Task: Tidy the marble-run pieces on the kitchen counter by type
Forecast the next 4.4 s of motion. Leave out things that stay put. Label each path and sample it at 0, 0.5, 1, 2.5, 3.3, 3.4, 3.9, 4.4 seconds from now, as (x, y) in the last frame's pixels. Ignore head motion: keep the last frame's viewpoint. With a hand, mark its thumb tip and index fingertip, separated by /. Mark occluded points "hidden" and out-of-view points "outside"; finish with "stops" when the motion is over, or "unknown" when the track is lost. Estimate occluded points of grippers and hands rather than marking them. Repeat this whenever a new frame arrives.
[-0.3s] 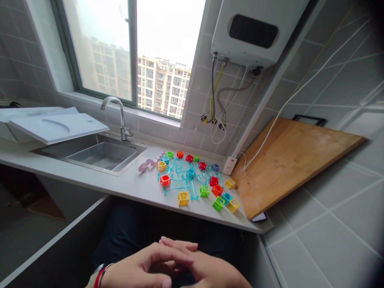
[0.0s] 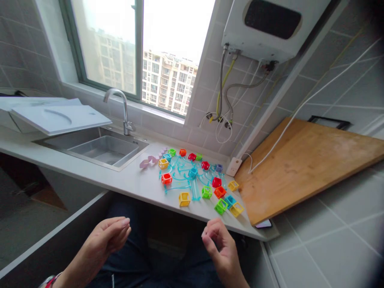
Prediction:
teal marble-run cube: (193, 173) (193, 173) (193, 173) (193, 173) (191, 160) (192, 160) (188, 169) (154, 201)
left hand: (129, 217)/(113, 242) (133, 229)/(114, 251) (166, 214)/(148, 224) (187, 169)/(195, 165) (193, 164)/(192, 159) (194, 163)/(192, 160) (190, 174)/(187, 167) (158, 205)/(155, 199)
right hand: (205, 236)/(206, 241) (210, 216)/(215, 223) (203, 200)/(202, 202) stops

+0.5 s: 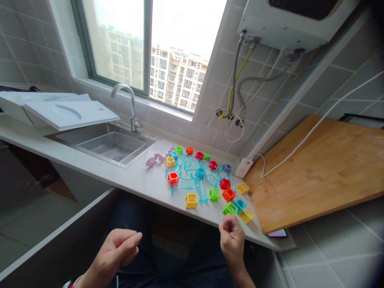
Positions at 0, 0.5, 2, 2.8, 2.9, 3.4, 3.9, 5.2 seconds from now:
teal marble-run cube: (200, 173) (200, 173) (200, 173) (200, 160) (200, 159) (196, 169) (160, 202) (174, 220)
left hand: (138, 234)/(118, 256) (173, 219)/(154, 229) (194, 168)/(203, 164) (201, 164)/(200, 159) (202, 163)/(200, 159) (198, 175)/(195, 167) (165, 208)/(161, 200) (178, 227)/(180, 217)
right hand: (220, 222)/(225, 230) (211, 204)/(210, 205) (214, 202)/(210, 202) (213, 202)/(209, 203) (213, 202)/(209, 203) (213, 203)/(209, 204) (212, 203)/(209, 203) (243, 209)/(244, 203)

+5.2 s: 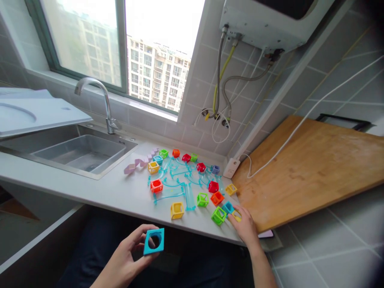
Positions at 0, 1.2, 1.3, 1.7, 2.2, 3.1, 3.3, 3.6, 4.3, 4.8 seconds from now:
teal marble-run cube: (154, 241) (165, 269) (164, 269) (162, 270) (164, 275) (161, 285) (154, 281) (150, 273) hidden hidden
teal marble-run cube: (228, 208) (183, 263) (182, 261) (175, 258) (172, 256) (170, 253) (162, 249) (156, 245) (163, 261) (167, 274)
yellow marble-run cube: (236, 215) (206, 269) (205, 268) (197, 262) (193, 261) (192, 263) (213, 246) (241, 223) (237, 218) (237, 218)
left hand: (159, 250)/(161, 236) outside/(177, 251) outside/(177, 252) outside/(177, 250) (174, 287)/(177, 259) (170, 272)/(177, 263) (159, 268)/(168, 257) (155, 258)/(160, 255) (169, 273)/(169, 244) outside/(173, 255)
right hand: (231, 214)/(233, 207) (198, 278)/(193, 257) (196, 277)/(190, 254) (188, 272)/(183, 249) (183, 268)/(179, 248) (186, 262)/(180, 245) (210, 240)/(205, 229) (237, 217)/(240, 213) (188, 258)/(185, 265) (177, 270)/(174, 278)

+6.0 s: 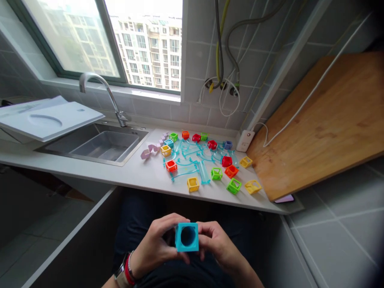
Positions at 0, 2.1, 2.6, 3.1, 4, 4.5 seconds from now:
teal marble-run cube: hidden hidden hidden (214, 212) (207, 205) (207, 201)
teal marble-run cube: (187, 237) hidden hidden (223, 201) (220, 195) (217, 191)
teal marble-run cube: (169, 144) (168, 136) (170, 135) (182, 151) (192, 215) (194, 212)
left hand: (191, 265)/(191, 228) (172, 138)/(173, 132) (174, 134)/(173, 131) (185, 149)/(183, 140) (196, 213)/(194, 200) (199, 209)/(197, 201)

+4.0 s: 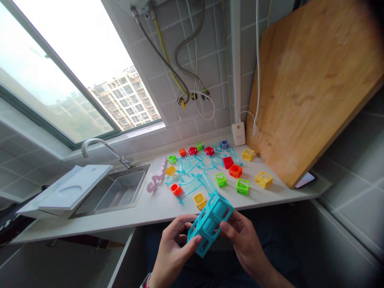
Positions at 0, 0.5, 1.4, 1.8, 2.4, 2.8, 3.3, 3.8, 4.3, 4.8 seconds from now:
teal marble-run cube: (209, 225) (210, 220) (196, 240) (195, 236) (203, 242) (208, 243) (192, 216) (178, 193) (166, 173) (152, 170)
teal marble-run cube: (220, 208) (217, 204) (204, 251) (206, 240) (223, 245) (228, 249) (209, 221) (193, 197) (179, 178) (165, 174)
teal marble-run cube: (199, 241) (203, 235) (191, 234) (189, 233) (182, 241) (184, 239) (229, 268) (210, 244) (146, 169) (134, 166)
left hand: (200, 238)/(198, 222) (204, 232)/(202, 221) (198, 250)/(195, 227) (198, 247)/(197, 225) (196, 259)/(195, 234) (186, 280)/(171, 217) (232, 282)/(218, 232) (230, 271)/(213, 224) (175, 173)/(168, 165) (145, 166)/(141, 160)
right hand: (221, 223)/(215, 213) (219, 217)/(215, 209) (211, 258)/(200, 225) (213, 261)/(210, 216) (233, 284)/(220, 269) (249, 275)/(222, 262) (239, 249)/(234, 250) (220, 245)/(213, 242) (232, 207)/(233, 209) (222, 180)/(223, 182)

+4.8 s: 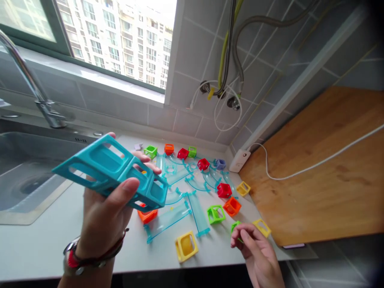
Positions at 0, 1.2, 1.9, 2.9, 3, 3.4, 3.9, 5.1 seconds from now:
teal marble-run cube: (136, 179) (170, 194) (203, 144) (186, 139) stops
teal marble-run cube: (156, 192) (166, 200) (198, 153) (184, 144) stops
teal marble-run cube: (99, 164) (179, 186) (210, 135) (189, 134) stops
yellow marble-run cube: (187, 246) (187, 246) (187, 246) (187, 246) (187, 246) (187, 246) (187, 246) (212, 236)
left hand: (134, 175)/(121, 149) (182, 200)/(182, 174) (201, 218)/(201, 195) unknown
right hand: (244, 233)/(237, 232) (193, 204)/(178, 163) (212, 136)/(207, 127) (190, 134)/(189, 129) (190, 134)/(189, 129) (193, 138)/(193, 137) (196, 263)/(185, 236) (220, 255)/(226, 225)

